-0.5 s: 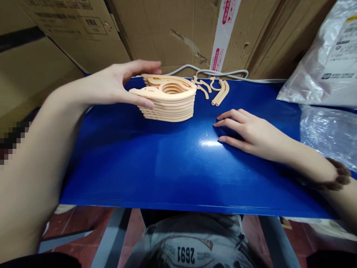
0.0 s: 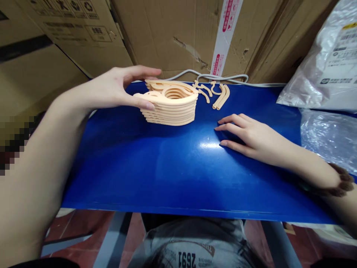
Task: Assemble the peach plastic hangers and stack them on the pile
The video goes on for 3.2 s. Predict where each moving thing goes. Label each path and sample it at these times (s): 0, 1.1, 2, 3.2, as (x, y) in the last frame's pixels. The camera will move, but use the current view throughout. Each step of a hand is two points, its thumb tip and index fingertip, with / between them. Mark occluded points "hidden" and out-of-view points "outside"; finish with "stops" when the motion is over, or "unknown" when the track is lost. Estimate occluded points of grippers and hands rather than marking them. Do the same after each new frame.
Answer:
peach plastic folding hanger: (169, 94) (168, 92) (168, 92) (165, 79)
stack of peach plastic hangers: (170, 110) (170, 110) (169, 108) (165, 95)
left hand: (154, 105)/(158, 72) (154, 110)/(154, 66) (164, 120)/(165, 90) (154, 105)/(135, 105)

